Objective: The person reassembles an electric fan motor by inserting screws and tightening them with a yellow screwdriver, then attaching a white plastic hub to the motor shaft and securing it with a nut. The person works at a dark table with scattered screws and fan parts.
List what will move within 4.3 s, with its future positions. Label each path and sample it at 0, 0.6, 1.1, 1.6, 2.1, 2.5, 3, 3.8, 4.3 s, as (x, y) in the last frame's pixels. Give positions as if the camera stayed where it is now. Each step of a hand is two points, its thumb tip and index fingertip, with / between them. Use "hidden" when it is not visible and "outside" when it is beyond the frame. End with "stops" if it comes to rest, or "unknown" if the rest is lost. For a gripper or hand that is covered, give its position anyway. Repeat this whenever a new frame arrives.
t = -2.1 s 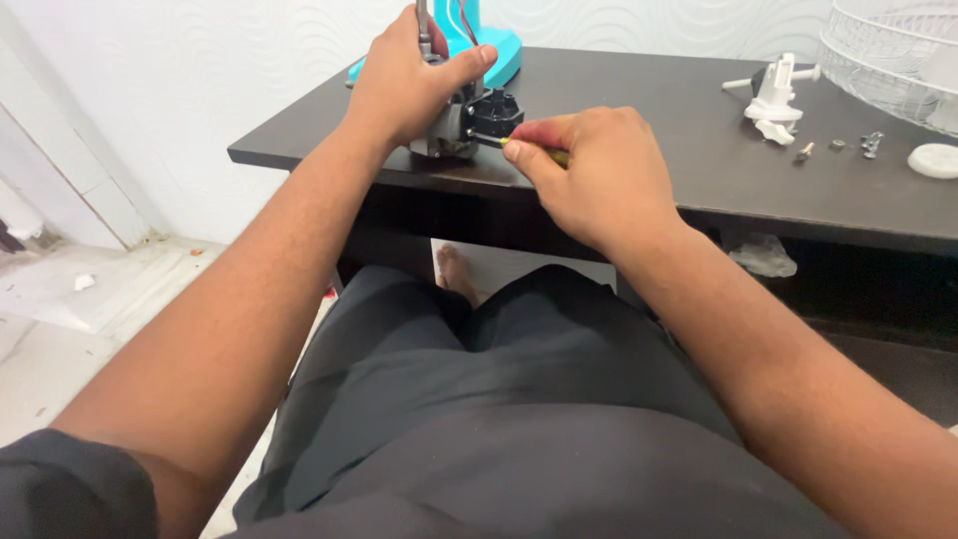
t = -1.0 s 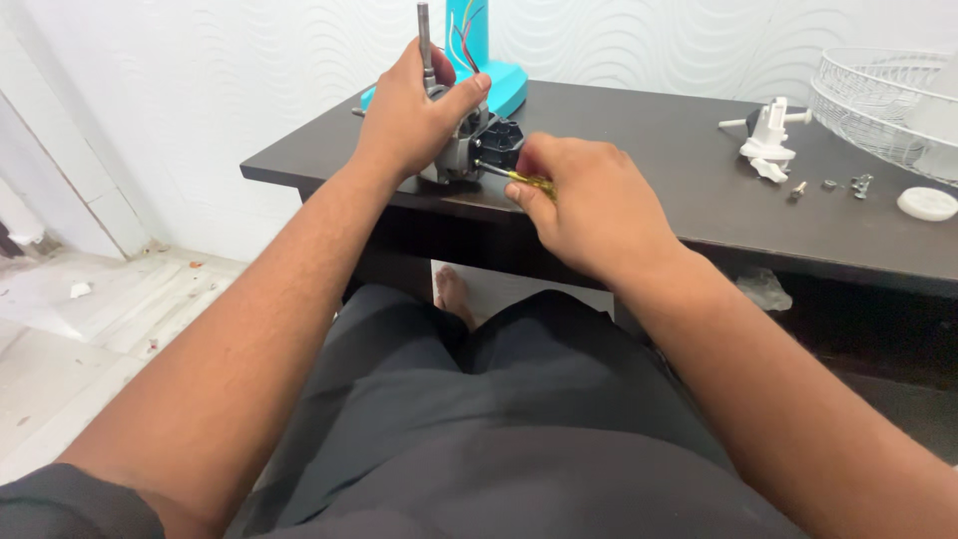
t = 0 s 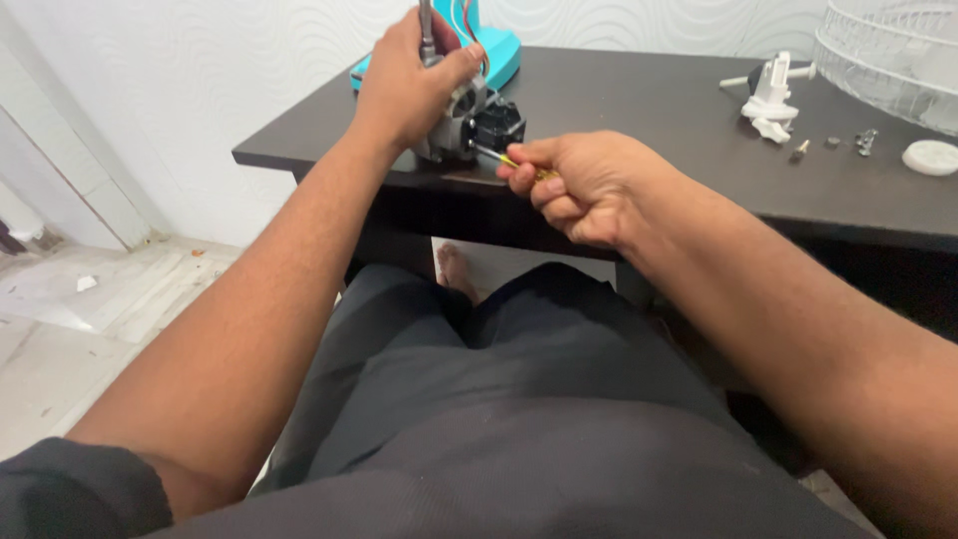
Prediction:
silver fan motor with black gearbox: (454, 124) (470, 118) (491, 109) (490, 102) (483, 97) (492, 95) (497, 94) (513, 88) (514, 94)
yellow screwdriver: (522, 166) (628, 95) (627, 108) hidden hidden hidden hidden hidden hidden
left hand: (479, 54)/(447, 54) (494, 48)/(461, 45) (513, 43)/(476, 30) (470, 15)/(457, 23) (397, 64)/(382, 53) (403, 75)/(384, 63) (409, 74)/(393, 66) (471, 103)/(471, 94) (471, 120)/(472, 98)
right hand: (513, 146)/(512, 169) (636, 82)/(629, 100) (633, 90)/(647, 86) (571, 59)/(590, 63) (557, 83)/(574, 80) (551, 105)/(573, 83) (563, 96)/(561, 58) (554, 112)/(573, 60) (553, 125)/(575, 57)

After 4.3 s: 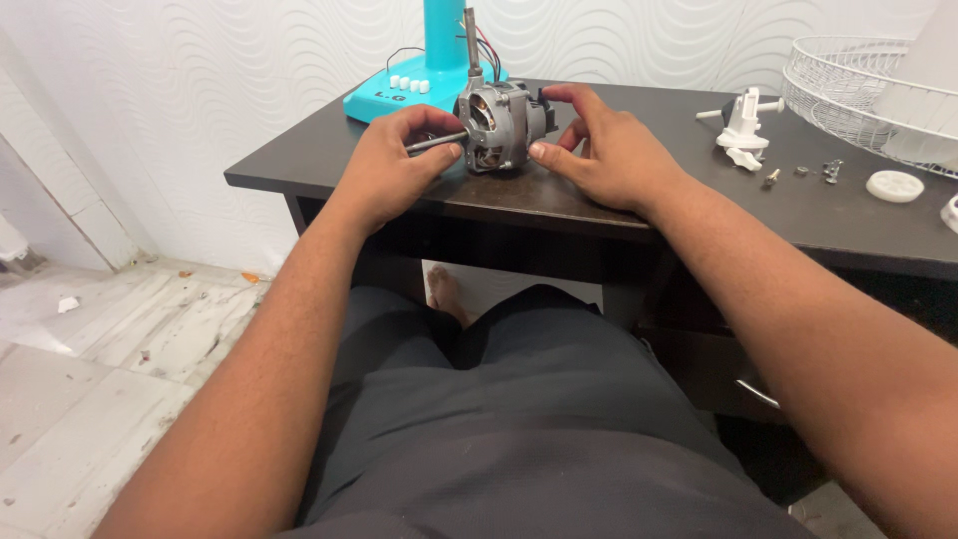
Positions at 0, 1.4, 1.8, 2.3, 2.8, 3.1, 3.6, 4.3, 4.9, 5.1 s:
left hand: (457, 151)/(458, 130) (419, 115)/(417, 113) (420, 118)/(411, 101) (406, 113)/(405, 106) (417, 141)/(421, 109) (457, 178)/(461, 143) (449, 160)/(441, 140) (429, 138)/(435, 125) (421, 115)/(415, 135) (413, 96)/(420, 141)
right hand: (536, 155)/(554, 90) (545, 157)/(552, 105) (548, 157)/(554, 109) (548, 157)/(556, 109) (549, 158)/(559, 114) stops

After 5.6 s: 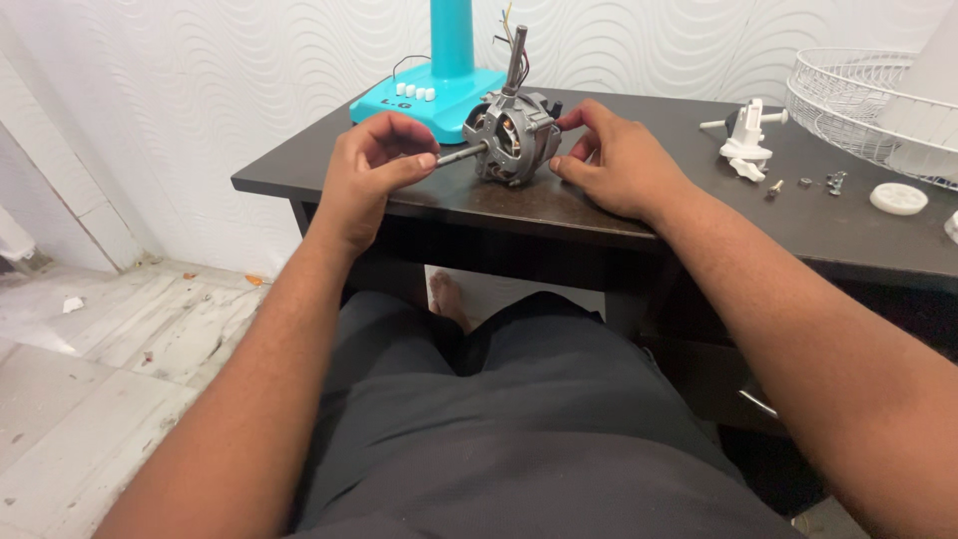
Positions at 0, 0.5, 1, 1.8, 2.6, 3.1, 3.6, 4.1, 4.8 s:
silver fan motor with black gearbox: (512, 138) (511, 136) (517, 134) (532, 132) (532, 130) (531, 129) (523, 136) (526, 126) (528, 125)
yellow screwdriver: hidden hidden hidden hidden hidden hidden hidden (607, 151) (643, 80)
left hand: (428, 161)/(427, 140) (424, 160)/(416, 133) (431, 157)/(421, 137) (484, 160)/(479, 137) (487, 163)/(474, 157) (477, 134)/(463, 138) (476, 131)/(469, 116) (547, 117)/(505, 60) (538, 117)/(501, 68)
right hand: (557, 166)/(566, 129) (556, 166)/(569, 130) (556, 165)/(573, 126) (556, 170)/(577, 107) (554, 173)/(576, 111) (553, 169)/(576, 108) (557, 134)/(552, 130) (608, 91)/(610, 102) (644, 96)/(653, 100)

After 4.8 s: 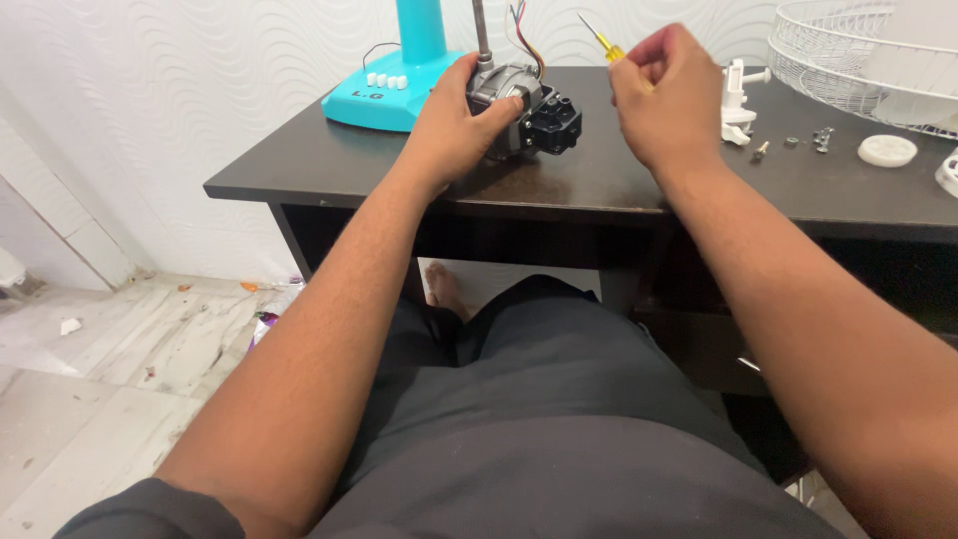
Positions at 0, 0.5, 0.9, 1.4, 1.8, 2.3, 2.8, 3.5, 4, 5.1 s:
silver fan motor with black gearbox: (506, 112) (500, 112) (502, 117) (501, 117) (497, 119) (497, 114) (499, 120) (503, 123) (502, 131) (501, 132)
yellow screwdriver: (617, 57) (588, 160) (589, 164) (590, 166) (578, 165) (595, 154) (584, 159) (600, 141) (621, 156) (604, 156)
left hand: (514, 103)/(473, 56) (516, 108)/(472, 64) (517, 111)/(467, 64) (517, 112)/(471, 62) (516, 112)/(468, 61) (512, 114)/(477, 67) (514, 117)/(487, 70) (510, 125)/(500, 73) (503, 141)/(504, 80) (508, 138)/(503, 80)
right hand: (619, 73)/(629, 76) (585, 163)/(588, 153) (584, 166)/(592, 156) (583, 171)/(587, 154) (576, 162)/(582, 157) (592, 153)/(594, 142) (581, 166)/(582, 142) (604, 140)/(597, 129) (623, 164)/(627, 149) (604, 152)/(593, 148)

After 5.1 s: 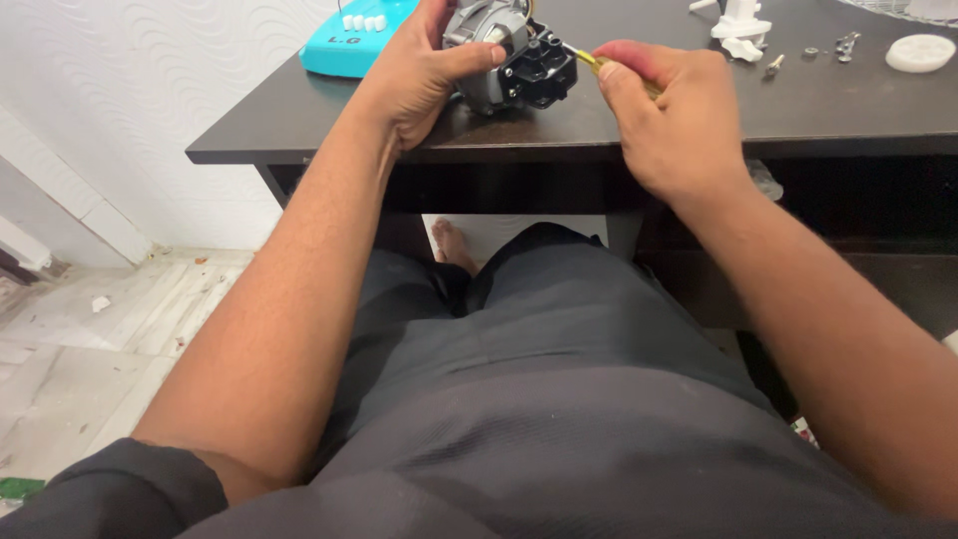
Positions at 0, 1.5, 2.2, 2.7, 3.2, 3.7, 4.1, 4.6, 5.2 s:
silver fan motor with black gearbox: (493, 54) (489, 45) (492, 42) (489, 41) (493, 39) (500, 34) (510, 39) (506, 32) (506, 32)
yellow screwdriver: (609, 70) outside (631, 39) stops
left hand: (500, 59)/outside (499, 44)/outside (504, 44)/outside (501, 41)/outside (486, 19)/outside outside (485, 27)/outside (452, 43)/outside (453, 51)/outside
right hand: (609, 65)/(597, 62) outside (636, 42)/(647, 13) outside (589, 62)/(604, 61) (592, 61)/(603, 60) (591, 64)/(603, 61) (591, 65)/(602, 63) (595, 52)/(604, 47)

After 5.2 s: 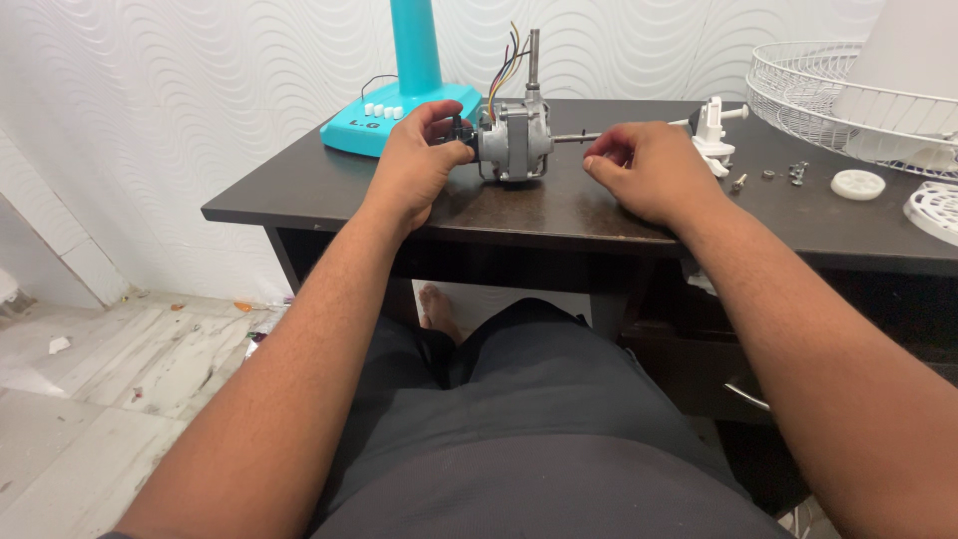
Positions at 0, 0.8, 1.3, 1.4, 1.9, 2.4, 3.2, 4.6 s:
left hand: (468, 153)/(460, 106) (471, 139)/(468, 100) (464, 124)/(464, 107) (466, 122)/(467, 109) (461, 104)/(475, 131) (461, 102)/(477, 137) (463, 101)/(475, 141) (460, 99)/(470, 150)
right hand: (589, 165)/(596, 160) (612, 157)/(607, 146) (611, 142)/(611, 131) (612, 142)/(612, 132) (615, 139)/(611, 138) (605, 154)/(611, 137) (601, 154)/(603, 153) (626, 140)/(637, 115)

